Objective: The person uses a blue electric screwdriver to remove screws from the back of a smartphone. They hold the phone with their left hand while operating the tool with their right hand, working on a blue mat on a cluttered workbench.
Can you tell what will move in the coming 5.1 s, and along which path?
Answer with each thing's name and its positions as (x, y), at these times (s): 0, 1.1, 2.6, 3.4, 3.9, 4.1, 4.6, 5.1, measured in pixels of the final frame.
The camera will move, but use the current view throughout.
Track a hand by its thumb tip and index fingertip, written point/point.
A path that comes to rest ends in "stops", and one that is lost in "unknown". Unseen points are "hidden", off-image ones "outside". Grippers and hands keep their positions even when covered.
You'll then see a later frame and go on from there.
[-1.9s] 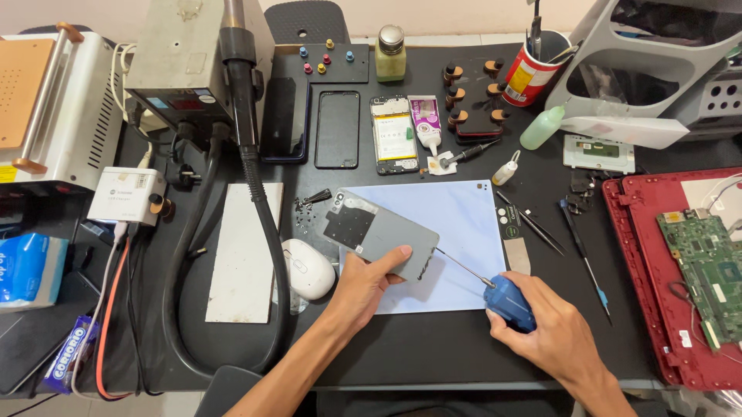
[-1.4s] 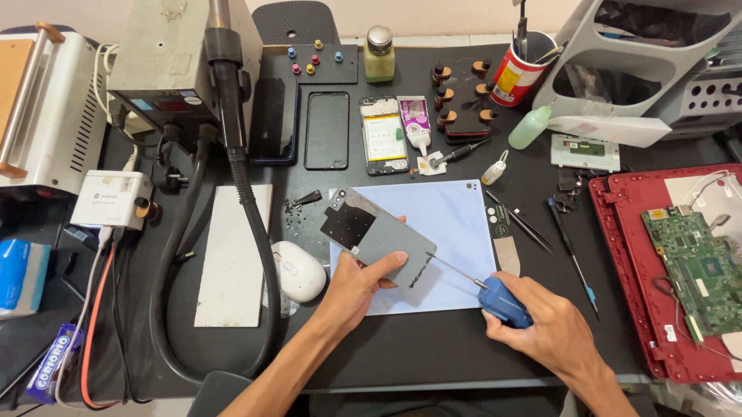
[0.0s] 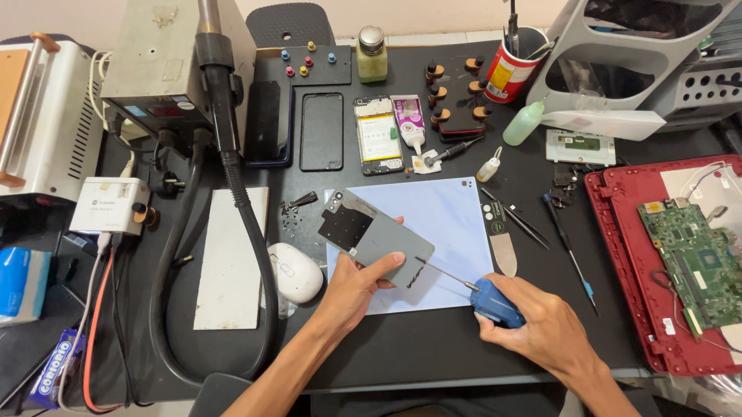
blue electric screwdriver: (497, 305) (498, 307) (491, 308) (491, 310) (490, 310) (489, 310) stops
right hand: (483, 318)/(489, 279) (485, 322)/(489, 283) (479, 323)/(484, 285) (478, 326)/(479, 286) (477, 325)/(481, 287) (476, 326)/(480, 287) (474, 326)/(478, 287) (472, 329)/(472, 285)

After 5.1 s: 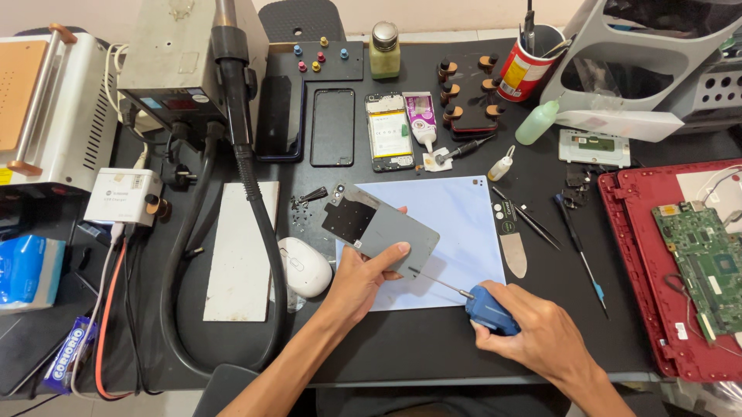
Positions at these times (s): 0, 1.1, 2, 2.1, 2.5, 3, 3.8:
gray smartphone back cover: (380, 231) (380, 229) (380, 229) (381, 231) (382, 230) (379, 230) (415, 246)
blue electric screwdriver: (492, 312) (491, 313) (494, 310) (500, 304) (505, 302) (504, 304) (513, 298)
left hand: (405, 247)/(402, 213) (406, 247)/(405, 214) (404, 248)/(403, 214) (407, 248)/(405, 215) (407, 248)/(405, 214) (402, 245)/(401, 211) (416, 278)/(407, 251)
right hand: (480, 328)/(481, 284) (481, 330)/(482, 285) (480, 326)/(487, 287) (484, 318)/(494, 279) (490, 314)/(500, 278) (487, 318)/(497, 280) (494, 309)/(508, 269)

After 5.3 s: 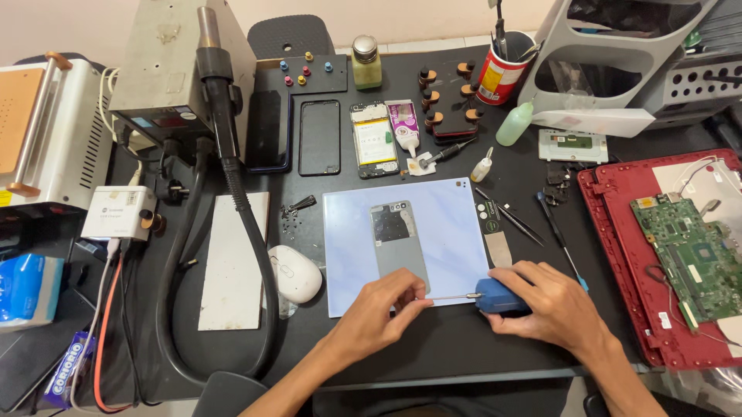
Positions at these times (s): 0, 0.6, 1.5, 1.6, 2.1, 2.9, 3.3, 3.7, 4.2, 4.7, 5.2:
blue electric screwdriver: (503, 295) (534, 301) (632, 263) (599, 284) (497, 304) (530, 317) (629, 266) (505, 303) (517, 321) (535, 342) (553, 352)
left hand: (429, 306)/(418, 298) (465, 349)/(454, 341) (466, 392)/(442, 394) (451, 362)/(435, 359) (436, 316)/(425, 302) (468, 373)/(456, 371) (465, 395)/(441, 408) (423, 319)/(410, 287) (432, 323)/(421, 313) (444, 368)/(433, 359) (442, 383)/(432, 376)
right hand: (494, 311)/(494, 273) (509, 299)/(544, 271) (571, 262)/(623, 258) (557, 280)/(607, 266) (464, 309)/(495, 283) (499, 302)/(534, 277) (589, 247)/(626, 246) (474, 315)/(508, 284) (497, 344)/(505, 315) (526, 379)/(522, 331) (540, 386)/(542, 334)

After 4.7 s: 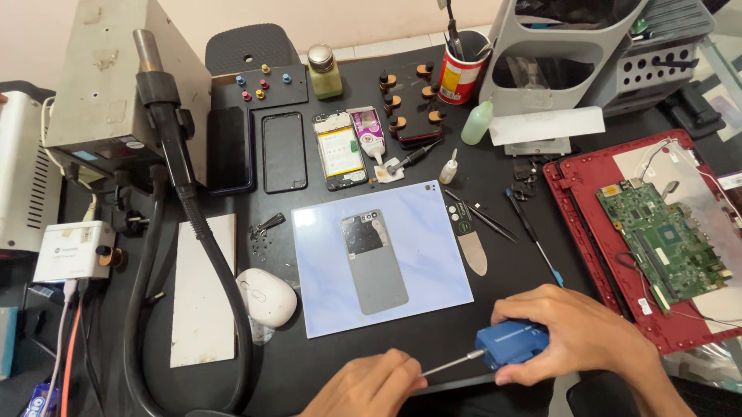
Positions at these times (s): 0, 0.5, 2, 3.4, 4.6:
gray smartphone back cover: (373, 262) (373, 262) (373, 262) (373, 262) (245, 226)
blue electric screwdriver: (512, 344) (534, 353) (536, 308) (574, 252) (504, 253)
left hand: (424, 381)/(411, 373) (425, 395)/(413, 390) (408, 392)/(387, 390) (419, 244)/(411, 206) (254, 175)/(249, 161)
right hand: (505, 384)/(499, 333) (520, 389)/(519, 334) (500, 324)/(533, 286) (542, 259)/(573, 228) (289, 223)/(295, 168)

